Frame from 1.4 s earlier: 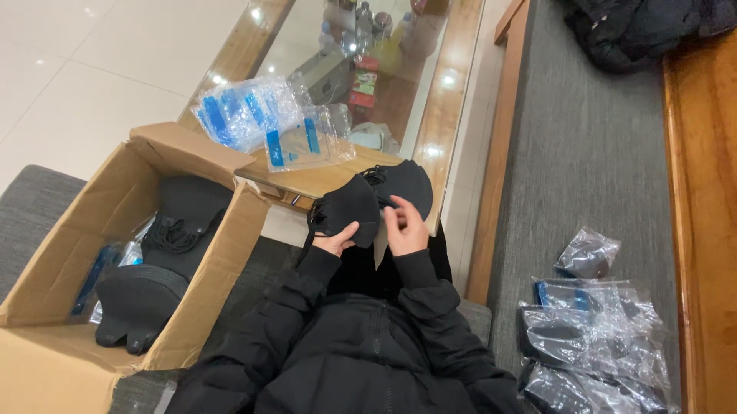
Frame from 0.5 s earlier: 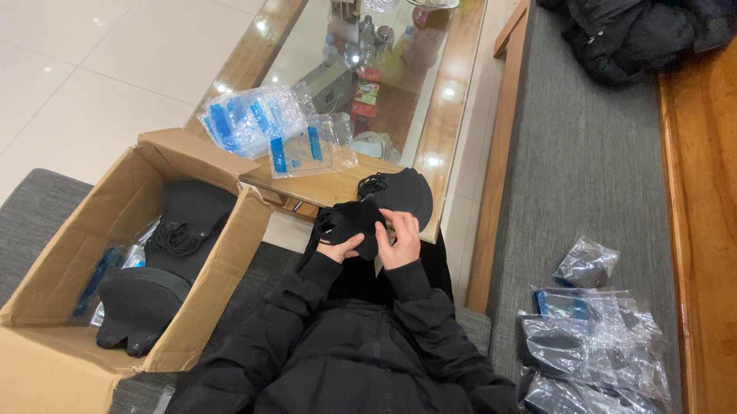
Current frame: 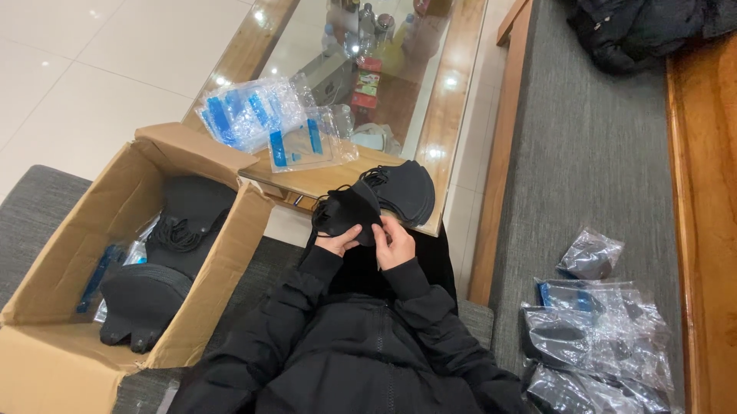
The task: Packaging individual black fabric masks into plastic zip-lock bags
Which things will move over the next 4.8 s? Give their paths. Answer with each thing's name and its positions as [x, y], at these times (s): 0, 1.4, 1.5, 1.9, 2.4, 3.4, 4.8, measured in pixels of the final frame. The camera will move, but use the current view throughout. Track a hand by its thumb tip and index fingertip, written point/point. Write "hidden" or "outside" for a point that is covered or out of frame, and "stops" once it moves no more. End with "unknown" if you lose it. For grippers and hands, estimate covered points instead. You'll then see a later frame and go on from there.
right hand: [376, 225]/[375, 220] [409, 205]/[419, 190] [389, 209]/[399, 192] [379, 219]/[385, 196] [375, 213]/[380, 194] [374, 230]/[372, 224] [402, 206]/[410, 191]

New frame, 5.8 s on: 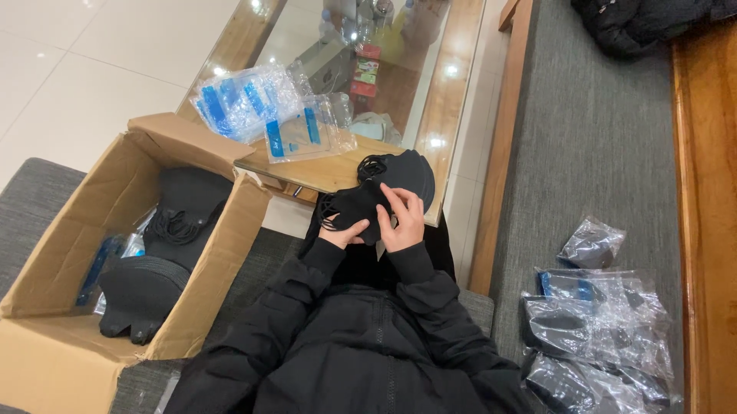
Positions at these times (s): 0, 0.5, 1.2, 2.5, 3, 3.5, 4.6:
bunch of black fabric masks: [354, 210] [352, 201] [340, 194] [348, 204] [338, 198] [344, 201] hidden
left hand: [369, 219]/[359, 213] [368, 218]/[356, 206] [353, 212]/[347, 218] [361, 213]/[353, 212] [353, 208]/[344, 203] [357, 211]/[347, 205] [358, 201]/[354, 192]
right hand: [380, 203]/[382, 185] [377, 214]/[377, 209] [413, 190]/[426, 181] [378, 203]/[382, 198] [415, 186]/[425, 176] [415, 189]/[430, 175] [404, 189]/[443, 173]

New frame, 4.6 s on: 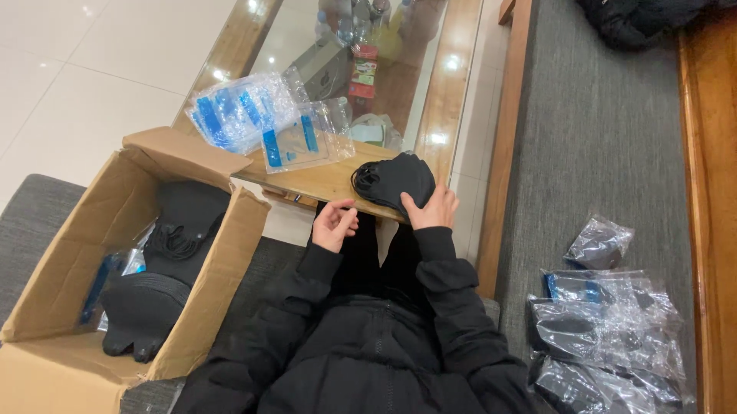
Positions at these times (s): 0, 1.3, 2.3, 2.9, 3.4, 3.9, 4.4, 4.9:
stack of black fabric masks: [398, 182] [403, 182] [386, 192] [400, 190] [397, 182] [388, 190] [389, 187] [383, 193]
clear zip-lock bag with blue label: [305, 140] [305, 140] [305, 140] [314, 152] [337, 170] [338, 162] [359, 168] [363, 183]
left hand: [356, 209]/[352, 200] [397, 193]/[415, 159] [388, 185]/[379, 173] [361, 196]/[341, 168] [365, 189]/[358, 185] [357, 186]/[356, 185] [378, 200]/[375, 192] [365, 193]/[356, 177]
right hand: [402, 195]/[441, 178] [402, 199]/[420, 179] [391, 201]/[409, 186] [403, 191]/[414, 190] [398, 185]/[417, 175] [390, 189]/[403, 183] [389, 185]/[402, 178] [389, 202]/[397, 180]

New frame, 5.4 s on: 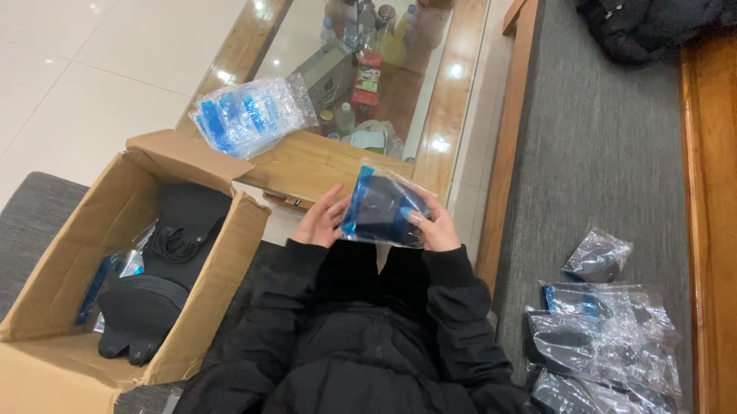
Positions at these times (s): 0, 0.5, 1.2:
stack of black fabric masks: [385, 209] [368, 193] [407, 192]
clear zip-lock bag with blue label: [386, 208] [370, 196] [406, 193]
left hand: [334, 202]/[348, 186] [368, 203]/[364, 184] [393, 200]/[398, 174]
right hand: [401, 212]/[410, 188] [381, 217]/[431, 178] [405, 207]/[429, 176]

